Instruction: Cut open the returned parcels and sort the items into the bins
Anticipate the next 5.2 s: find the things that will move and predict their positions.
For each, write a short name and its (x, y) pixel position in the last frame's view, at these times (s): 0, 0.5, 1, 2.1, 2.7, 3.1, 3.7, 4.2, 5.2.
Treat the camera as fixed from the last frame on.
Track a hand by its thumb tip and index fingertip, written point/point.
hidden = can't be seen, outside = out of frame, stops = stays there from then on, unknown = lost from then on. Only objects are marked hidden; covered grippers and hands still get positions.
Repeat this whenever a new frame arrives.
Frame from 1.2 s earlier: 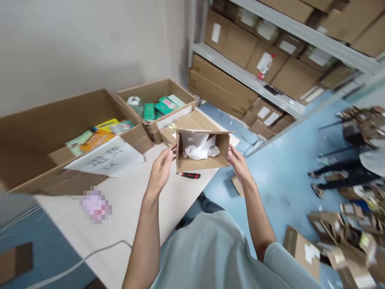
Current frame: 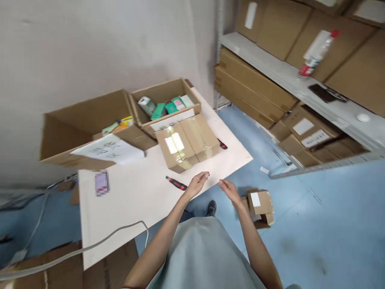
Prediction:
long cardboard parcel with yellow tape: (176, 148) (171, 150) (152, 162) (101, 211) (117, 196) (122, 196) (113, 199) (114, 207) (126, 196)
left hand: (210, 174)/(211, 174) (150, 178)/(160, 175) (114, 181)/(124, 173) (105, 226)/(107, 215) (116, 216)/(120, 216) (123, 223)/(120, 216) unknown
right hand: (218, 181)/(217, 182) (175, 157)/(178, 164) (172, 172)/(177, 177) (143, 190)/(150, 188) (150, 192)/(154, 184) (157, 197)/(161, 185) (147, 186)/(157, 187) (146, 184)/(157, 182) (171, 172)/(177, 172)

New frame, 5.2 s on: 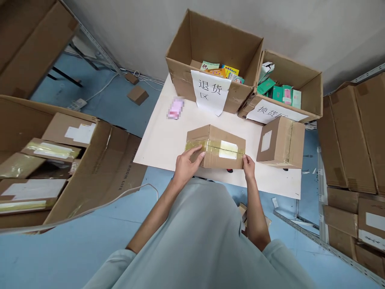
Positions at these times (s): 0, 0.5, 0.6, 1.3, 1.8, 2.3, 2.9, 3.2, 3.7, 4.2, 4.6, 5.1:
long cardboard parcel with yellow tape: (215, 148) (199, 148) (194, 145) (202, 150) (202, 150) (201, 147) (201, 147) (201, 147) (203, 148) (214, 148) stops
squat taped cardboard parcel with side label: (281, 143) (281, 143) (281, 143) (281, 143) (281, 143) (282, 141) (272, 137) stops
red and black utility knife: (230, 170) (230, 170) (230, 170) (230, 170) (230, 170) (230, 170) (230, 170) (230, 170) (232, 157) (219, 144) (199, 147) (200, 147)
left hand: (203, 153)/(202, 147) (171, 146)/(170, 147) (164, 146)/(164, 147) (177, 148)/(173, 148) (176, 148)/(172, 145) (264, 158)/(267, 149) (268, 164)/(267, 152) (231, 143)/(232, 135) (178, 147)/(176, 143) (193, 151)/(194, 146) stops
right hand: (244, 154)/(240, 154) (222, 148)/(220, 150) (212, 146)/(212, 148) (225, 150)/(225, 154) (224, 152)/(223, 156) (285, 151)/(297, 155) (276, 153)/(288, 154) (239, 155)/(240, 152) (230, 161)/(234, 155) (221, 149)/(222, 144) (205, 151)/(203, 147) (213, 151)/(203, 146)

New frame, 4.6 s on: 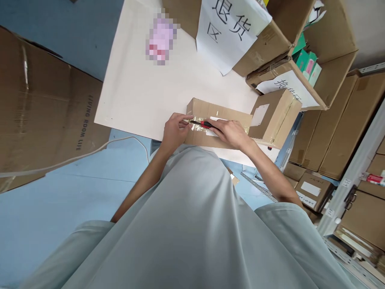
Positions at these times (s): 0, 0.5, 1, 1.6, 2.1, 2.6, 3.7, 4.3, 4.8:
long cardboard parcel with yellow tape: (217, 124) (218, 125) (218, 126) (216, 127) (212, 126) (192, 117) (235, 119) stops
red and black utility knife: (205, 124) (205, 124) (233, 131) (257, 137) (252, 139) (236, 135) (265, 116) (244, 136) (226, 138)
left hand: (190, 125)/(193, 118) (190, 124)/(192, 118) (190, 124)/(191, 118) (189, 124)/(191, 117) (183, 121)/(185, 114) (155, 111)/(154, 103) unknown
right hand: (209, 128)/(205, 121) (219, 130)/(205, 121) unknown

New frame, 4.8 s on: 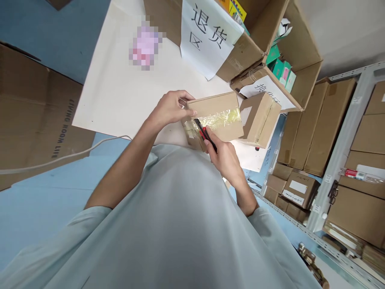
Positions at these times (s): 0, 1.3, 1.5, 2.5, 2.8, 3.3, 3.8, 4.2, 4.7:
long cardboard parcel with yellow tape: (215, 119) (215, 122) (214, 121) (203, 126) (202, 127) (201, 128) (190, 127) (182, 124) (188, 123)
red and black utility knife: (206, 135) (238, 129) (243, 128) (233, 146) (229, 142) (225, 151) (232, 155) (211, 139) (216, 135)
left hand: (196, 114)/(194, 104) (195, 112)/(196, 104) (196, 112)/(194, 102) (227, 134)/(228, 131) (227, 134)/(227, 133) (226, 135)/(227, 133) (193, 124)/(195, 117) (164, 119)/(169, 109) (172, 126)/(167, 114)

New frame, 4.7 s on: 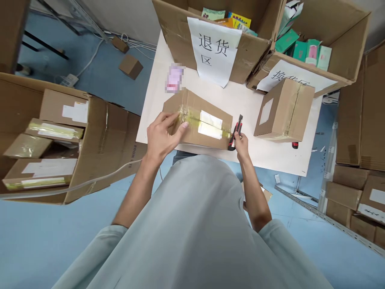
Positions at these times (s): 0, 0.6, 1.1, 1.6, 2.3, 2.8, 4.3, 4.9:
long cardboard parcel with yellow tape: (200, 120) (220, 124) (219, 121) (219, 121) (219, 123) hidden (216, 124) (219, 124)
red and black utility knife: (236, 132) (255, 118) (207, 122) (202, 121) (252, 129) (261, 129) (251, 129) (280, 120)
left hand: (186, 123)/(183, 116) (198, 126)/(192, 116) (195, 125)/(196, 118) stops
right hand: (235, 128)/(234, 135) (252, 125)/(253, 126) (212, 126)/(209, 119) (217, 123)/(205, 118) (258, 131)/(256, 128) (268, 132)/(263, 128) (254, 147)/(250, 134) (276, 130)/(283, 124)

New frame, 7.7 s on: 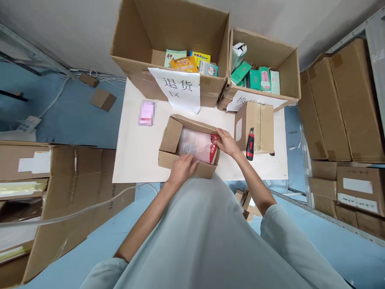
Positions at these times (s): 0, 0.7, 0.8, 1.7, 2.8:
pink and red plastic packet: (198, 145) (197, 141) (197, 140) (190, 144) (253, 156)
left hand: (198, 161)/(196, 161) (207, 153)/(207, 147) (203, 151)/(204, 146) unknown
right hand: (215, 139)/(214, 128) (216, 138)/(213, 126) (216, 137)/(213, 126) (194, 145)/(193, 141) (240, 163)/(258, 152)

